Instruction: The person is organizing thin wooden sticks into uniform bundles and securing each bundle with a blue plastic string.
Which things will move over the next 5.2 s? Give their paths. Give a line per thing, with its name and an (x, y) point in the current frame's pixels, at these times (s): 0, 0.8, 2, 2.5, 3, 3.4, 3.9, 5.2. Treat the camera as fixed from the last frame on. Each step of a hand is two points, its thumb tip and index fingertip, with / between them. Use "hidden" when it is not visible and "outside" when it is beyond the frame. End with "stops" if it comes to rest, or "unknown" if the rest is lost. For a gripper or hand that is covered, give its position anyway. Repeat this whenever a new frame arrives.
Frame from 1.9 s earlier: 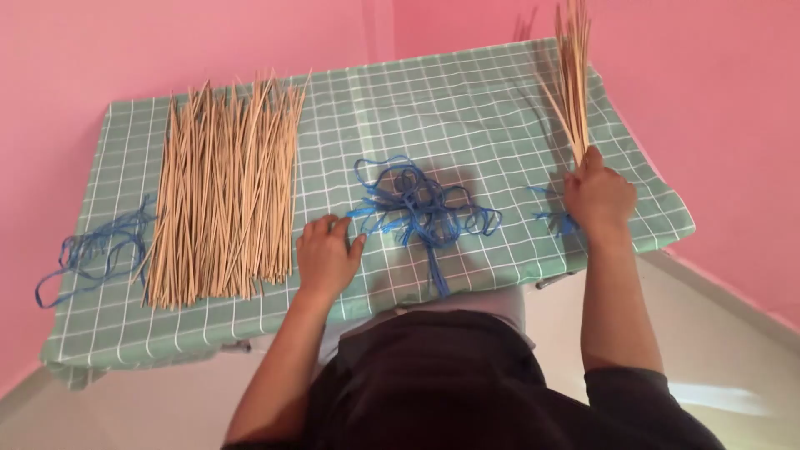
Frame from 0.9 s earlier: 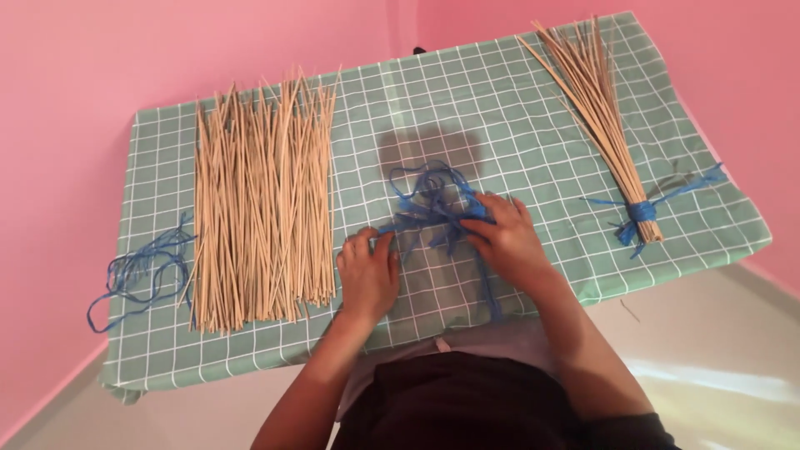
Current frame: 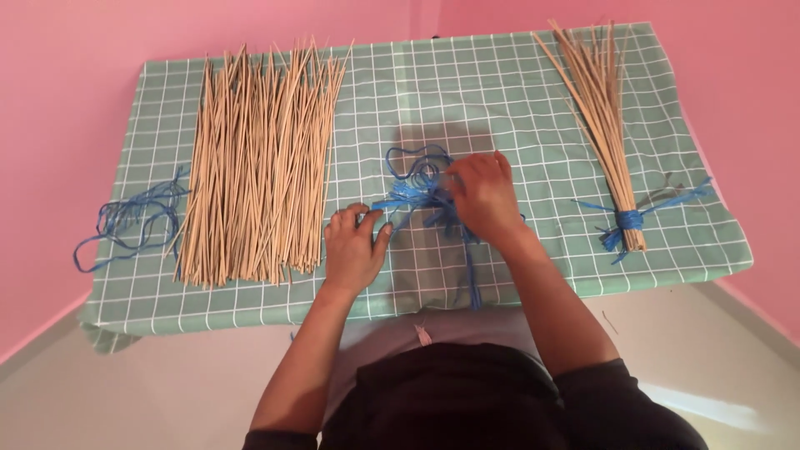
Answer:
blue plastic string: (435, 185) (482, 153) (391, 204) (407, 292) (379, 284) (420, 288) stops
untied bunch of thin wooden sticks: hidden hidden hidden hidden (209, 185) (214, 179) (215, 170) (350, 152)
left hand: (388, 230)/(380, 216) (388, 232)/(377, 220) (259, 198)/(280, 210) (368, 223)/(363, 199) (232, 223)/(217, 217) (232, 209)/(213, 215) (233, 201)/(204, 202) (400, 205)/(403, 224)
right hand: (447, 182)/(449, 174) (488, 158)/(493, 151) (529, 201)/(529, 185) (561, 227)/(560, 200) (488, 241)/(472, 239) (445, 259)/(434, 236) (436, 271)/(423, 265) (463, 201)/(488, 166)

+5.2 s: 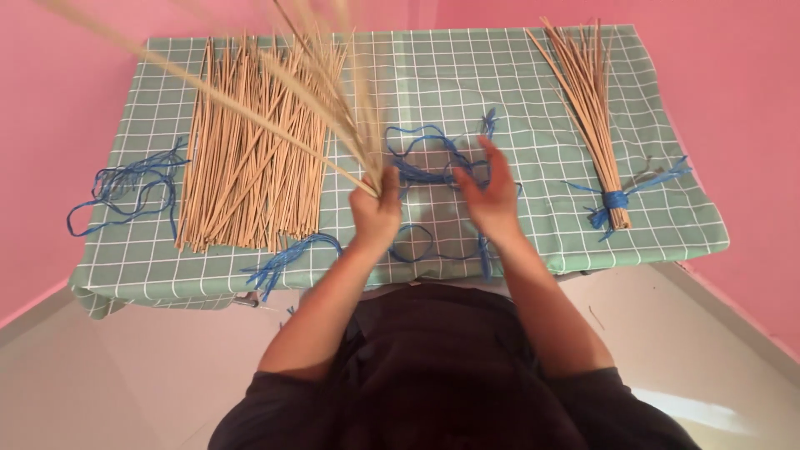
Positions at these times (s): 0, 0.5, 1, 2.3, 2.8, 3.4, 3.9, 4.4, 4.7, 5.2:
untied bunch of thin wooden sticks: (350, 119) (423, 102) (468, 102) (461, 105) (464, 101) (468, 96) (468, 99) (470, 100) (473, 100) (464, 102)
left hand: (397, 172)/(399, 192) (419, 166)/(417, 169) (448, 179)/(449, 179) (280, 165)/(250, 167) (264, 153)/(253, 163) (245, 147)/(243, 158) (239, 136)/(232, 140) (313, 106)/(312, 86) (400, 144)/(406, 151) (361, 133)/(405, 129)
right hand: (457, 172)/(480, 139) (385, 180)/(385, 150) (429, 171)/(425, 163) (429, 168)/(433, 168) stops

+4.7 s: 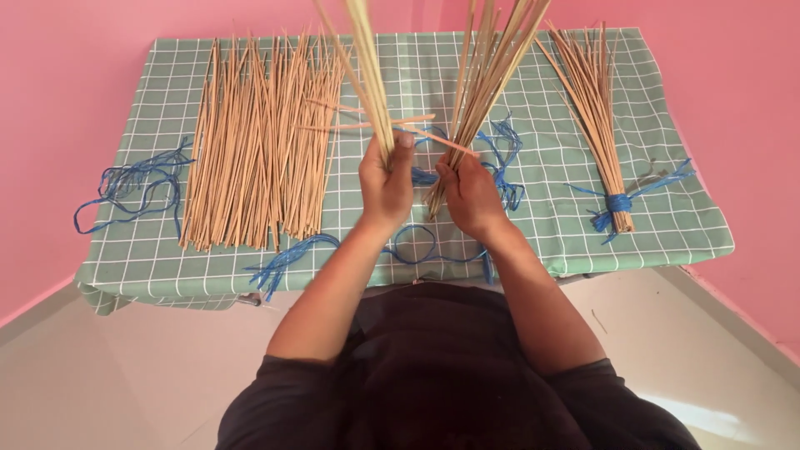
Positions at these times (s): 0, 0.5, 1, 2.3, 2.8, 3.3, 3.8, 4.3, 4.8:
untied bunch of thin wooden sticks: (479, 100) (470, 102) (466, 102) (470, 102) (444, 101) (389, 92) (433, 96) (446, 96) (439, 95)
left hand: (405, 143)/(411, 150) (366, 132)/(410, 128) (335, 135)/(391, 142) (431, 152)/(426, 155) (445, 156)/(441, 146) (429, 117)/(443, 130) (477, 150)/(474, 151) (468, 159)/(463, 156) (464, 157)/(465, 157)
right hand: (438, 165)/(441, 168) (434, 165)/(438, 169) (432, 162)/(437, 167) (435, 165)/(439, 166) (438, 179)/(431, 165) (423, 201)/(439, 146) (407, 209)/(412, 181) (402, 214)/(412, 174) (390, 217)/(401, 162)

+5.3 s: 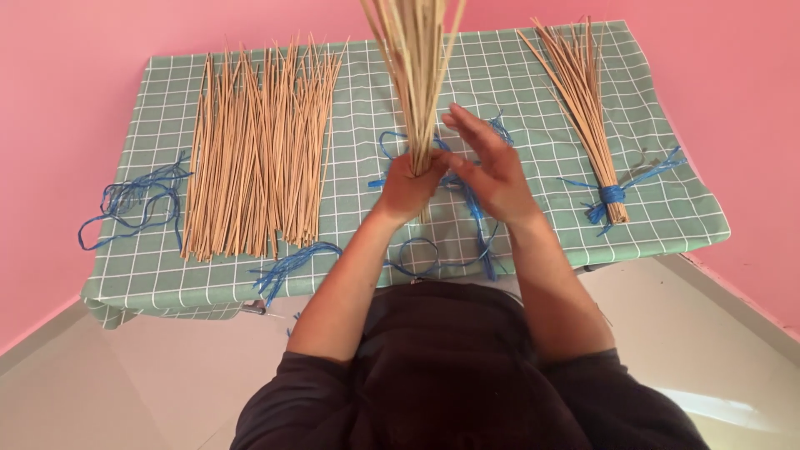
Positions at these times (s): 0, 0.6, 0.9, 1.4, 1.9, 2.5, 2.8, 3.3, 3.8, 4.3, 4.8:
untied bunch of thin wooden sticks: (420, 100) (488, 95) (465, 100) (474, 97) (474, 98) (480, 96) (480, 98) (477, 96) (486, 99) (483, 95) (483, 79)
left hand: (451, 157)/(455, 157) (453, 180)/(448, 181) (442, 180)/(438, 185) (451, 179)/(435, 185) (458, 184)/(443, 169) (452, 181)/(443, 179) (450, 182)/(443, 179) (449, 183)/(445, 182) (450, 177)/(447, 171) (443, 178)/(438, 193) (467, 184)/(457, 199)
right hand: (451, 164)/(456, 110) (427, 108)/(433, 100) (402, 143)/(424, 91) (411, 120)/(415, 113) (408, 140)/(416, 115) (415, 132)/(421, 113) (414, 142)/(422, 116) (417, 138)/(420, 124) (423, 132)/(425, 146) (424, 128)/(424, 135) (433, 89)/(431, 98)

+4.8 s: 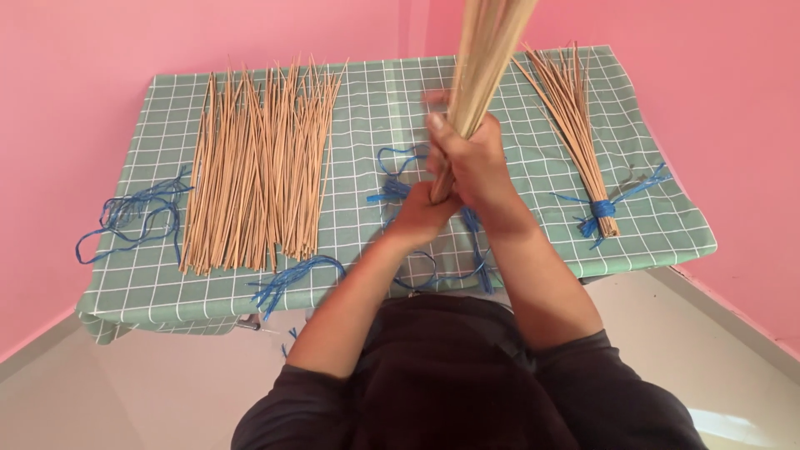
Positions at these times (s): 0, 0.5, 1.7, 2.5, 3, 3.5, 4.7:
untied bunch of thin wooden sticks: (474, 98) (450, 132) (507, 118) (510, 112) (512, 115) (508, 110) (492, 132)
left hand: (461, 197)/(451, 211) (465, 223)/(444, 230) (248, 218)/(229, 226) (219, 206)/(219, 212) (230, 204)/(226, 209) (294, 157)/(318, 164) (436, 205)/(439, 199)
right hand: (427, 108)/(425, 116) (447, 187)/(419, 148) (440, 165)/(437, 174) (445, 165)/(437, 176) (443, 166)/(437, 179) (441, 164)/(432, 175) (444, 164)/(431, 166)

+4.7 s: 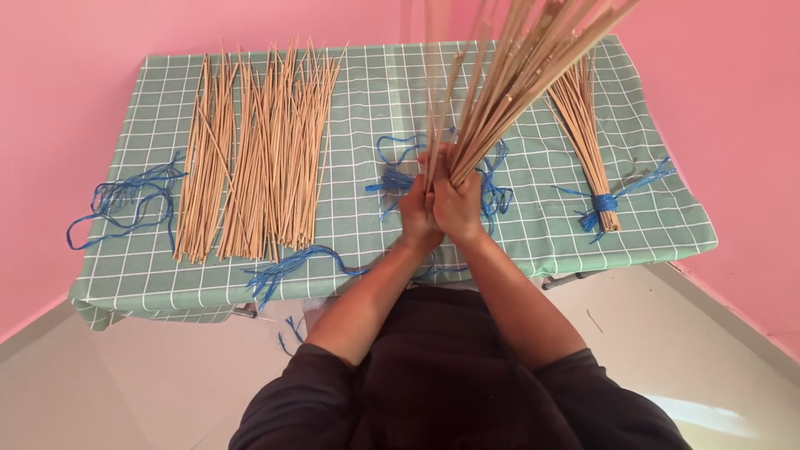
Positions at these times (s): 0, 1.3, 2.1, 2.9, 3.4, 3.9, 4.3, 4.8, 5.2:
blue plastic string: (428, 269) (428, 269) (428, 269) (428, 269) (428, 269) (426, 249) (429, 163) (414, 159) (421, 172)
untied bunch of thin wooden sticks: (494, 119) (484, 103) (466, 90) (468, 107) (344, 116) (406, 125) (359, 114) (315, 99) (349, 107)
left hand: (435, 193)/(438, 188) (454, 185)/(444, 172) (441, 183)/(441, 182) (448, 185)/(431, 196) (388, 159)/(401, 171) (430, 217)/(430, 209) (390, 174)/(400, 183) (348, 151)/(355, 157) (374, 172)/(379, 179)
right hand: (444, 151)/(430, 153) (416, 141)/(429, 116) (405, 137)/(418, 127) (410, 136)/(420, 130) (461, 157)/(465, 151) (457, 221)/(458, 216) (499, 156)/(492, 152) (537, 196)/(531, 212) (558, 154)/(520, 143)

